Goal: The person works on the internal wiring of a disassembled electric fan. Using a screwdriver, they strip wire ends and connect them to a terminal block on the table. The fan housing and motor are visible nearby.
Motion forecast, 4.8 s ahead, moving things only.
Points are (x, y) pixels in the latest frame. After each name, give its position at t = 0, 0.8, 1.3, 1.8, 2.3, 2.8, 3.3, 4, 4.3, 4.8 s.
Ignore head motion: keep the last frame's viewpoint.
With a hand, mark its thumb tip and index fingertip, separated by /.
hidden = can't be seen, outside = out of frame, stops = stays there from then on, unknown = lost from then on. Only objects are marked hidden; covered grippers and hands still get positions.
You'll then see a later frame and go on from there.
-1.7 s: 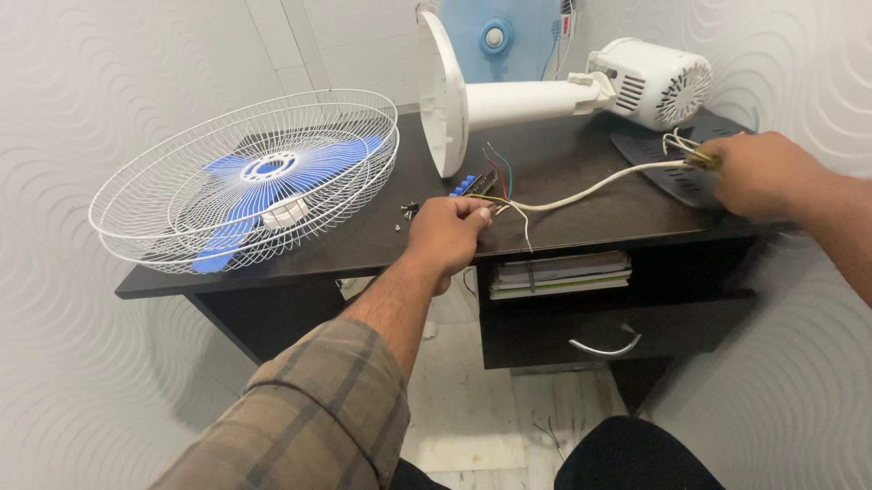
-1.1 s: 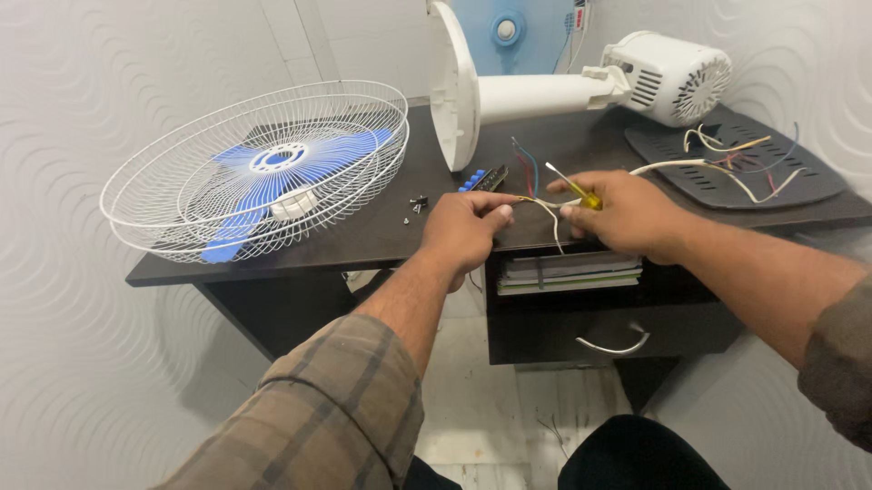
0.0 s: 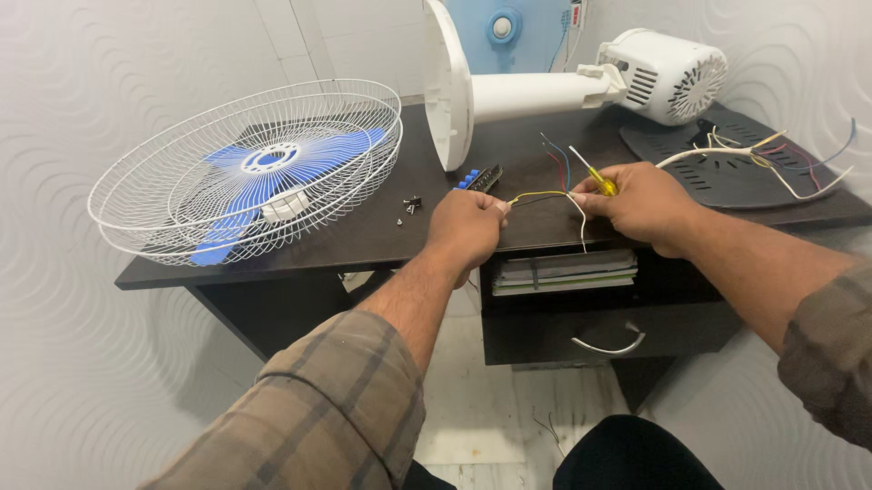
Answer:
yellow-handled screwdriver: (597, 176) (615, 166) (608, 172) (608, 170) (607, 171) (607, 170) (604, 171) (606, 167) (601, 169) (608, 172)
left hand: (506, 207)/(507, 224) (494, 211)/(496, 206) (515, 195)/(512, 217) (507, 206)/(506, 215) (494, 200)/(498, 210) (506, 212)/(502, 218) (498, 204)/(502, 215) (571, 218)/(537, 246) (598, 230)/(576, 237) (529, 215)/(525, 216)
right hand: (578, 203)/(575, 202) (592, 187)/(587, 189) (587, 191)/(582, 191) (589, 193)/(583, 194) (588, 194)/(582, 196) (585, 191)/(582, 195) (586, 193)/(582, 197) (585, 180)/(580, 189) (581, 181)/(576, 189) (584, 194)/(585, 188)

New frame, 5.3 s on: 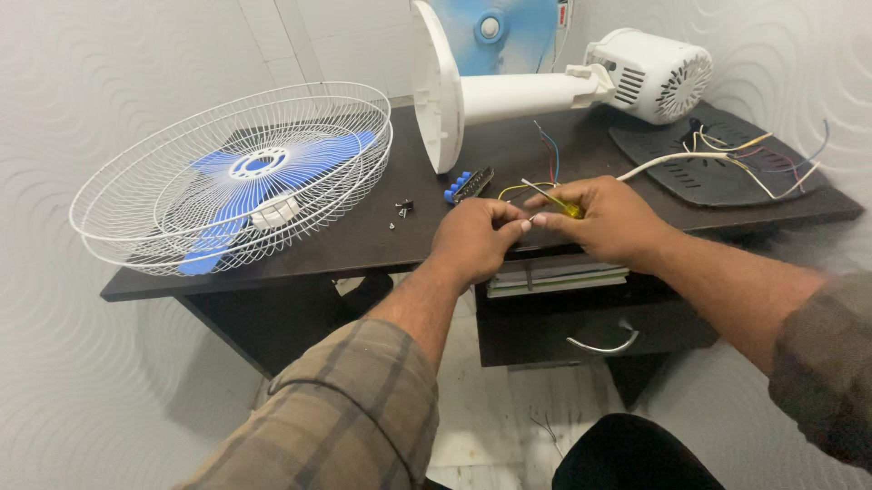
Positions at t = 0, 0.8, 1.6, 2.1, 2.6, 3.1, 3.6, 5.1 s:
left hand: (530, 227)/(526, 225) (521, 203)/(519, 231) (526, 207)/(522, 221) (526, 194)/(533, 206) (533, 217)/(526, 219) (528, 213)/(525, 221) (520, 192)/(521, 230) (527, 211)/(522, 216)
right hand: (541, 222)/(533, 208) (544, 219)/(540, 221) (543, 223)/(540, 225) (548, 217)/(545, 221) (543, 218)/(541, 222) (542, 219)/(541, 225) (544, 213)/(547, 222) (546, 211)/(545, 218)

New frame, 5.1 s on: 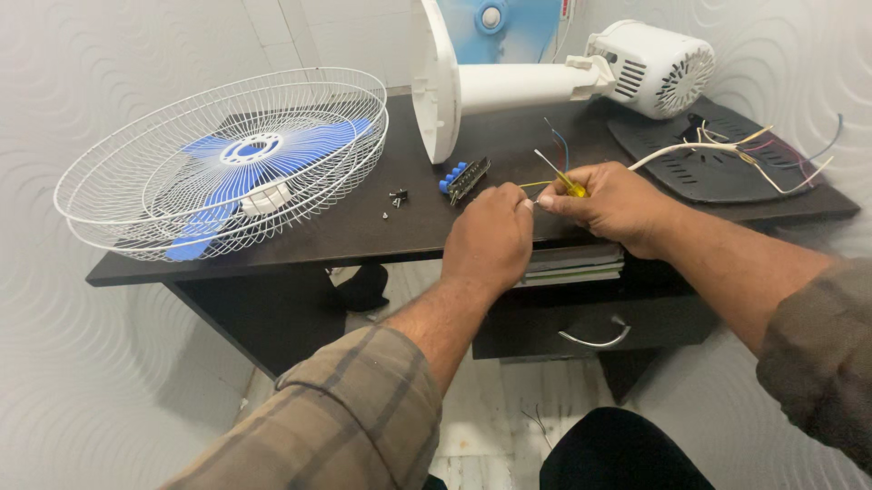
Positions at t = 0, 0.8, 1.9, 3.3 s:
left hand: (526, 202)/(520, 207) (533, 222)/(521, 217) (520, 215)/(535, 232) (523, 210)/(538, 218)

